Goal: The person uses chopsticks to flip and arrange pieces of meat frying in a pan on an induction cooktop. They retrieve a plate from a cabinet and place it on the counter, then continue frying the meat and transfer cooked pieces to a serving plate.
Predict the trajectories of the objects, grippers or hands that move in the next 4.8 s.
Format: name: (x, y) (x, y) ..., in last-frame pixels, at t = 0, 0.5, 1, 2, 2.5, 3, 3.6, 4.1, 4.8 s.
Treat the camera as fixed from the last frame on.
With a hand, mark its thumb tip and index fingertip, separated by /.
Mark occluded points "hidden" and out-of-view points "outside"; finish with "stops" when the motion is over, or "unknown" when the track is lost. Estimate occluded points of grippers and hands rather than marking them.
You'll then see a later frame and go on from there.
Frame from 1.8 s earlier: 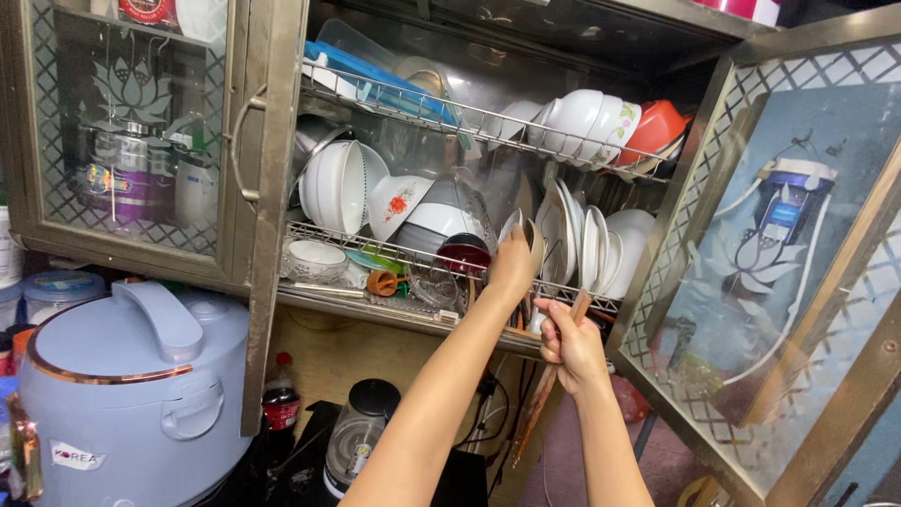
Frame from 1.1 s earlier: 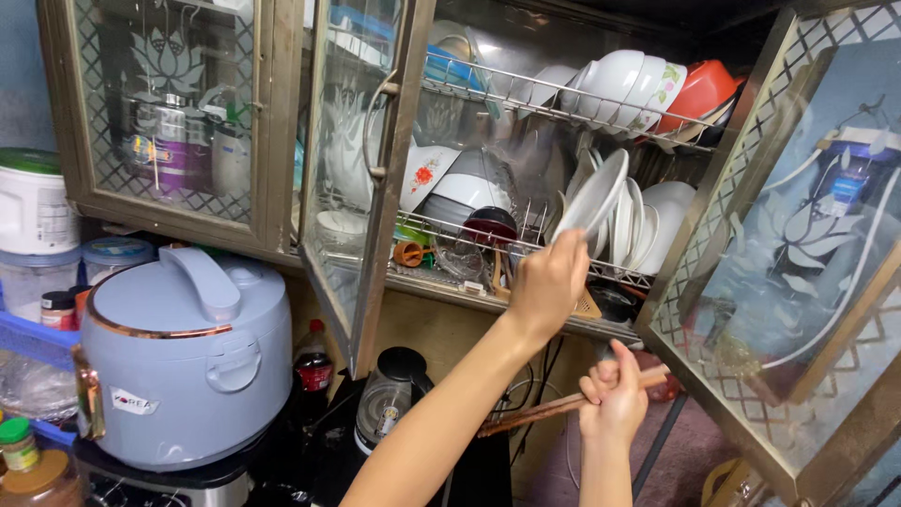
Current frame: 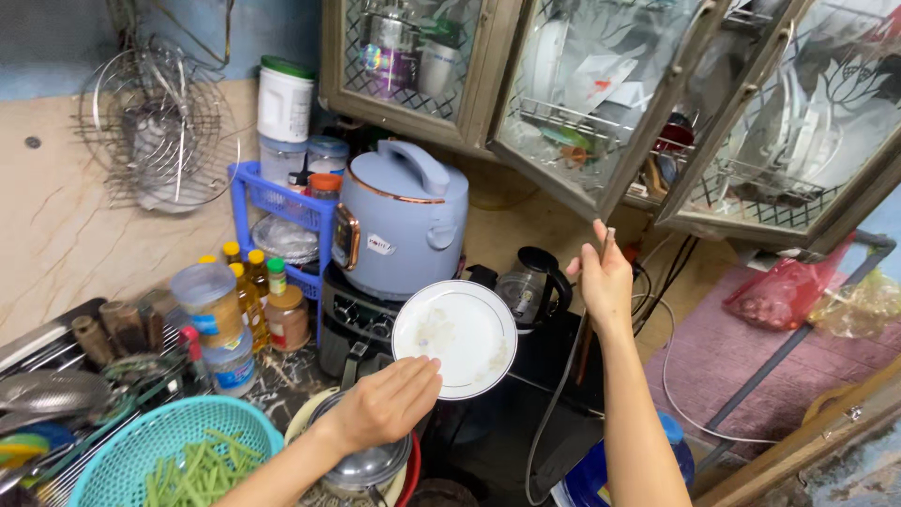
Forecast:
long wooden chopsticks: (591, 310) outside outside outside outside outside outside outside outside
small white plate with thin rim line: (455, 339) outside outside outside outside outside outside stops
metal-framed glass cabinet door: (598, 92) (599, 181) hidden hidden hidden hidden hidden hidden hidden
left hand: (422, 394)/(432, 375) outside outside outside outside outside outside outside unknown
right hand: (579, 247)/(582, 226) (445, 488)/(449, 499) outside outside outside outside outside outside outside

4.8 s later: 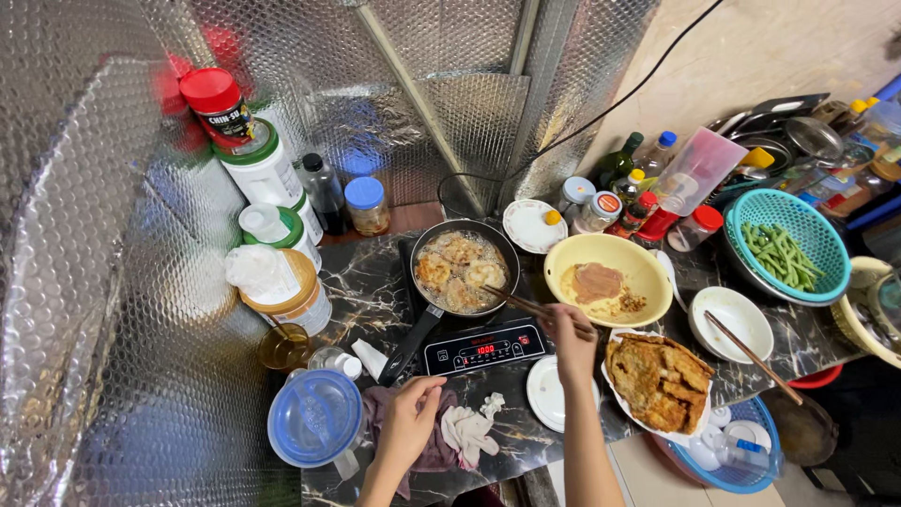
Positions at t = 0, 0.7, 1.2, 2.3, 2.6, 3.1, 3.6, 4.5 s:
long wooden chopsticks: (538, 310) (504, 298) (523, 289) (511, 283) (501, 275) (486, 271) (486, 262) (483, 254)
left hand: (438, 391)/(441, 379) (479, 398)/(479, 385) (436, 369)/(434, 357) (415, 355)/(417, 344) (412, 355)/(412, 344) (407, 352)/(407, 342) (407, 351)/(406, 340) (408, 358)/(408, 348)
right hand: (561, 311)/(551, 310) (512, 300)/(511, 297) (545, 287)/(537, 287) (525, 286)/(523, 284) (509, 279)/(511, 279) (489, 273)/(488, 268) (500, 260)/(499, 259) (492, 252)/(494, 251)

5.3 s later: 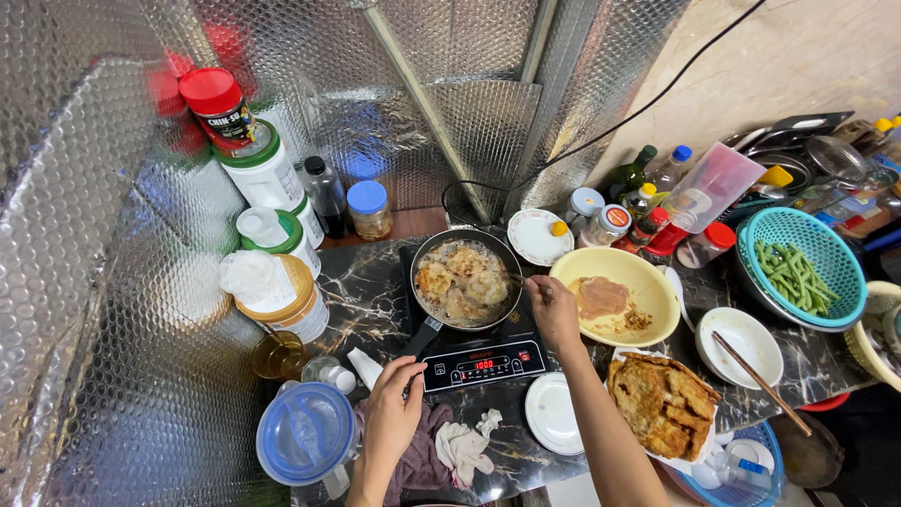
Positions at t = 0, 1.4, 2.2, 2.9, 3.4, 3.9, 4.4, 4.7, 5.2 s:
long wooden chopsticks: (521, 282) (502, 302) (455, 321) (517, 284) (494, 315) (448, 304) (465, 302) (497, 307) (481, 287)
golden battered meat piece: (434, 280) (434, 280) (434, 280) (449, 265) (432, 284) stops
right hand: (529, 283)/(531, 281) (517, 303)/(516, 301) (465, 334)/(459, 322) (547, 281)/(543, 275) (524, 308)/(519, 302) (457, 309)/(457, 296) (480, 304)/(480, 295) (513, 310)/(510, 302) (482, 291)/(480, 280)

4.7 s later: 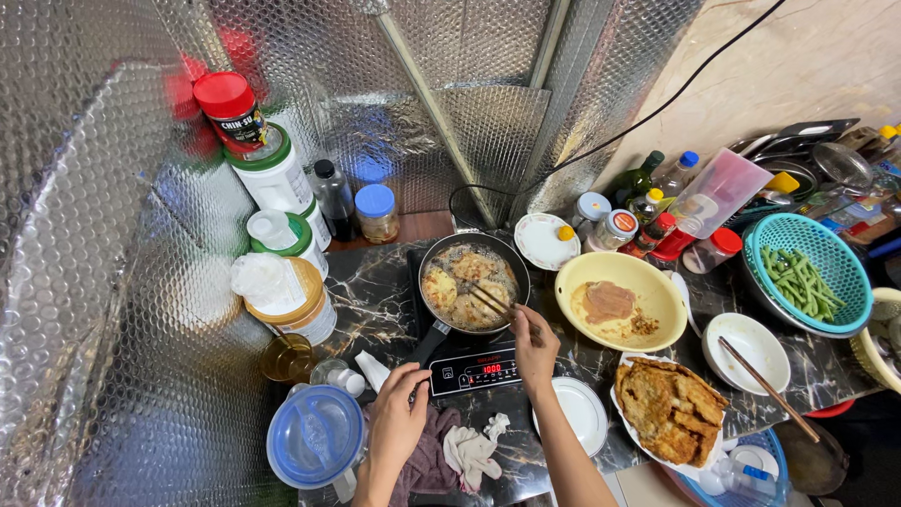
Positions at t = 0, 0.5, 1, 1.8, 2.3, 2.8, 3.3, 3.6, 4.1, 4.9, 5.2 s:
long wooden chopsticks: (503, 310) (487, 290) (527, 256) (508, 270) (510, 299) (515, 297) (532, 306) (537, 312) (522, 318) (523, 315) (531, 314)
left hand: (424, 384)/(424, 371) (425, 383)/(425, 371) (426, 377)/(424, 366) (428, 380)/(428, 369) (437, 383)/(436, 371) (434, 386)/(433, 374) (437, 387)/(437, 375) (436, 387)/(437, 376) (435, 387)/(436, 377) (437, 393)/(436, 382) (440, 397)/(438, 386)
right hand: (519, 313)/(516, 305) (488, 294)/(486, 283) (547, 245)/(542, 239) (523, 271)/(522, 263) (526, 299)/(524, 292) (534, 297)/(531, 288) (548, 305)/(547, 297) (556, 307)/(555, 298) (542, 311)/(540, 301) (548, 311)/(546, 302) (553, 326)/(549, 316)

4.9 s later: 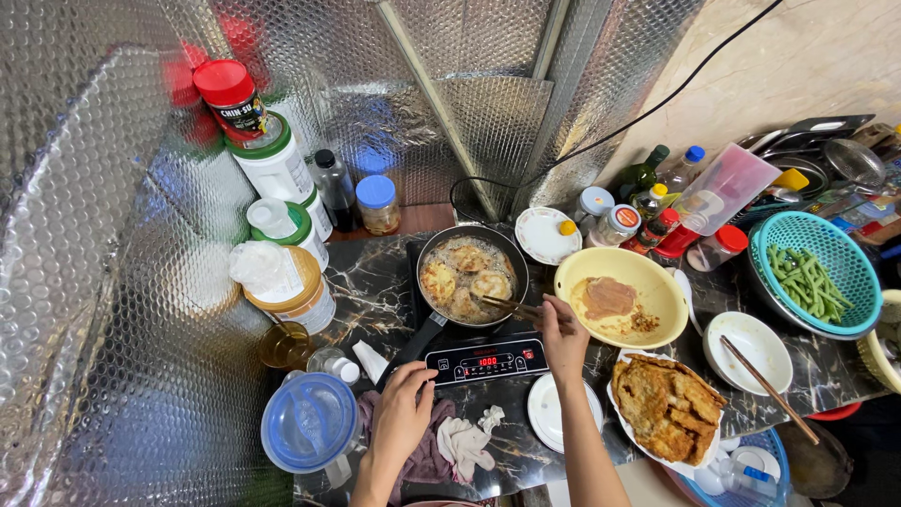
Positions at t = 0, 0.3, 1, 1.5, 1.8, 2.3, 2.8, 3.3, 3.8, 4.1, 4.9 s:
long wooden chopsticks: (521, 308) (530, 307) (558, 349) (597, 360) (607, 362) (585, 349) (551, 346) (547, 343) (557, 333) (548, 324) (543, 324)
left hand: (431, 383)/(431, 372) (434, 387)/(433, 376) (462, 406)/(461, 394) (512, 409)/(511, 399) (521, 418)/(520, 404) (507, 418)/(505, 405) (465, 407)/(464, 395) (436, 397)/(435, 384) (435, 380)/(434, 367) (433, 374)/(432, 362) (426, 367)/(425, 356)
right hand: (547, 305)/(545, 296) (552, 320)/(548, 310) (593, 363)/(584, 360) (644, 387)/(630, 382) (655, 389)/(641, 385) (631, 370)/(619, 367) (598, 367)/(585, 366) (593, 362)/(579, 361) (603, 355)/(587, 352) (594, 341)/(578, 339) (583, 335)/(569, 334)

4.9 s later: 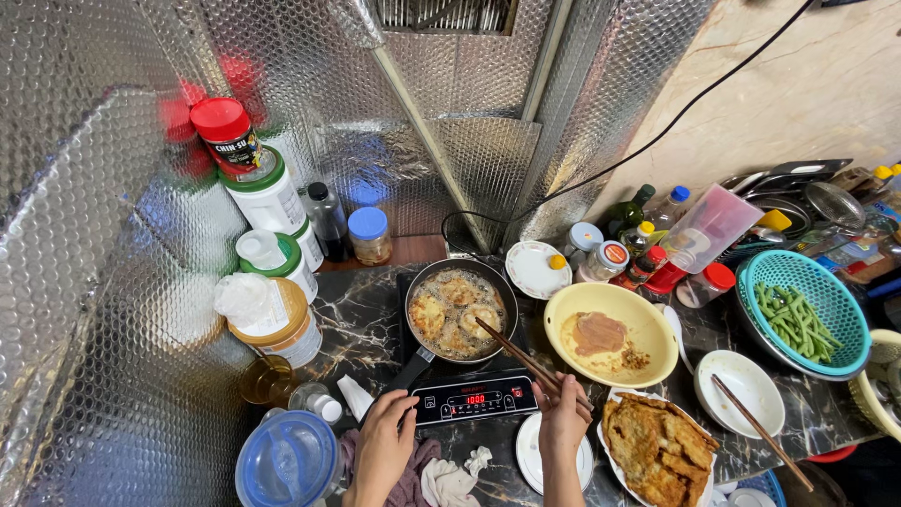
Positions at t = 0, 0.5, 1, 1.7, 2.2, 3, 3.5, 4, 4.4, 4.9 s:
long wooden chopsticks: (532, 365) (531, 364) (516, 344) (481, 295) (485, 302) (500, 354) (494, 350) (532, 343) (539, 345) (509, 332)
right hand: (572, 378)/(559, 376) (573, 381)/(561, 379) (541, 357)/(534, 351) (517, 304)/(517, 296) (515, 298)/(511, 292) (510, 370)/(505, 355) (505, 368)/(504, 356) (559, 351)/(556, 341) (546, 345)/(546, 332) (524, 335)/(524, 322)

